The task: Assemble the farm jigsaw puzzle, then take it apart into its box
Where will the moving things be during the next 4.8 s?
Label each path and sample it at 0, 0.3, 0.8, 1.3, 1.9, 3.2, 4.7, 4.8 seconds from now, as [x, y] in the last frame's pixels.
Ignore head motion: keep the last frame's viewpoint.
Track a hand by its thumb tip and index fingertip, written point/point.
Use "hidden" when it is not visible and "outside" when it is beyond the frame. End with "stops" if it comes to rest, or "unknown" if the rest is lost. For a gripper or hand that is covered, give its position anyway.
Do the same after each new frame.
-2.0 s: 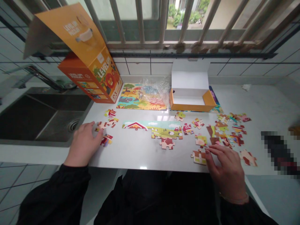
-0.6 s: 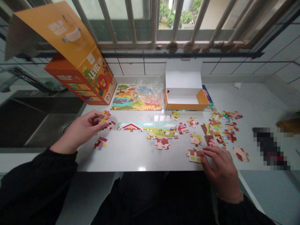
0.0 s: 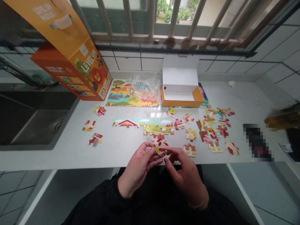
left hand: [158, 147]/[154, 147] [162, 152]/[157, 154] [163, 153]/[159, 157] [160, 150]/[157, 154] [159, 149]/[153, 151] [167, 168]/[164, 169] [158, 156]/[158, 148] [162, 158]/[162, 150]
right hand: [167, 160]/[166, 149] [169, 156]/[167, 149] [171, 153]/[172, 145] [168, 166]/[165, 164] [168, 161]/[170, 150] [170, 148]/[168, 145] [170, 154]/[166, 150] [172, 157]/[168, 153]

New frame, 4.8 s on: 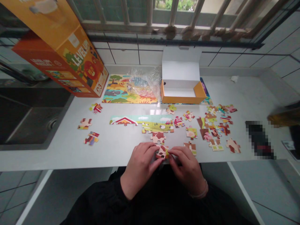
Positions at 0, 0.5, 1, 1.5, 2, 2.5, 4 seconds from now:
cow-spotted puzzle piece with green edge: [162, 152] [161, 148] [160, 147] [161, 150] [171, 143] [173, 136] [169, 136]
left hand: [161, 158]/[160, 150] [159, 155]/[157, 148] [157, 155]/[156, 142] [158, 157]/[156, 147] [165, 147]/[162, 148] [163, 152]/[167, 140] [163, 152]/[168, 141]
right hand: [171, 157]/[167, 153] [172, 159]/[169, 155] [167, 158]/[163, 150] [165, 156]/[163, 146] [175, 143]/[175, 137] [175, 136]/[178, 135] [173, 136]/[171, 134]

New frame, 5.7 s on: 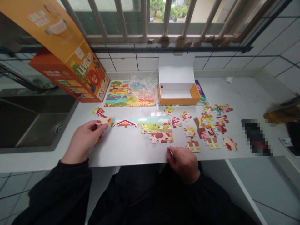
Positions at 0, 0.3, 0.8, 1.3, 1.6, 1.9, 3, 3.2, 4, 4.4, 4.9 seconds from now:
pink and brown puzzle piece with yellow edge: hidden [142, 137] [163, 150] [164, 147] [165, 150] [168, 146] [167, 145] [168, 145] [168, 145] [160, 136] [160, 136]
right hand: [169, 151]/[168, 151] [169, 151]/[168, 151] [166, 159]/[168, 150] [171, 157]/[169, 151] [172, 159]/[170, 151] [175, 155]/[172, 150] [175, 154]/[170, 149] [174, 155]/[170, 149] [175, 153]/[170, 149] [173, 128]/[167, 122] [175, 120]/[173, 120]

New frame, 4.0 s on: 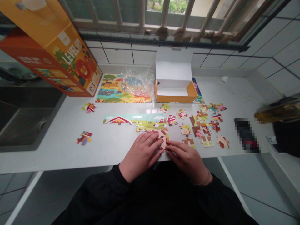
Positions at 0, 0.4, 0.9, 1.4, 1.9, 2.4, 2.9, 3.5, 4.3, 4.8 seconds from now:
cow-spotted puzzle piece with green edge: [164, 134] [164, 134] [164, 134] [164, 134] [154, 124] stops
pink and brown puzzle piece with yellow edge: [163, 144] [156, 135] stops
green and pink puzzle piece: [165, 108] [165, 108] [165, 108] [164, 109] [156, 134] [150, 149] [154, 146] [146, 143] [153, 149] [154, 151]
joined farm puzzle section with sky and field: [147, 122] [147, 122] [147, 122] [147, 122] [140, 113] stops
left hand: [160, 152]/[164, 142] [160, 151]/[165, 142] [155, 150]/[160, 142] [152, 151]/[157, 141] [153, 146]/[151, 127] [150, 149]/[146, 148] [154, 148]/[150, 145] [147, 140]/[144, 139] [150, 144]/[150, 143] [152, 148]/[153, 148]
right hand: [170, 152]/[165, 148] [169, 127]/[163, 120] [171, 118]/[169, 118] [166, 112]/[167, 106] [162, 140]/[156, 127] [160, 151]/[158, 139] [160, 153]/[160, 147] [163, 151]/[161, 147] [159, 155]/[160, 148] [159, 158]/[160, 154]

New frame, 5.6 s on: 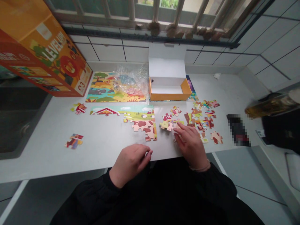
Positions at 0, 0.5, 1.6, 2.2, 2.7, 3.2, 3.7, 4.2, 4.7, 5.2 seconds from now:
brown and green fence puzzle piece: [178, 144] [176, 148] [150, 146] stops
pink puzzle piece with brown spots: [216, 137] [216, 137] [216, 137] [216, 137] [216, 137] [216, 137] [215, 137] [215, 134] [148, 141] [138, 141]
left hand: [150, 153]/[149, 155] [150, 153]/[148, 155] [145, 149]/[145, 151] [149, 152]/[153, 147] [150, 151]/[153, 147] [154, 155]/[157, 144] [153, 154]/[157, 144] [149, 153]/[153, 147] [136, 145]/[138, 140] [136, 140]/[136, 135]
right hand: [177, 135]/[174, 130] [178, 160]/[176, 150] [159, 157]/[151, 153] [155, 155]/[152, 151] [158, 153]/[154, 151] [183, 144]/[182, 138] [214, 140]/[222, 132] [212, 139]/[224, 130] [154, 144]/[152, 132] [146, 147]/[144, 134]

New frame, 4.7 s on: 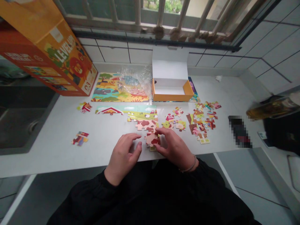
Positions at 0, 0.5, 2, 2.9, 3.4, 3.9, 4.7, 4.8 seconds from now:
pink puzzle piece with brown spots: [152, 139] [142, 138] [140, 141] [145, 134] [146, 135] [146, 135] stops
left hand: [140, 143]/[142, 138] [140, 138]/[140, 134] [140, 148]/[141, 140] [141, 140]/[148, 137] stops
right hand: [157, 143]/[155, 130] [149, 146]/[149, 132] [162, 138]/[161, 133] [162, 138]/[159, 136] [157, 141]/[154, 137] [153, 144]/[149, 136] stops

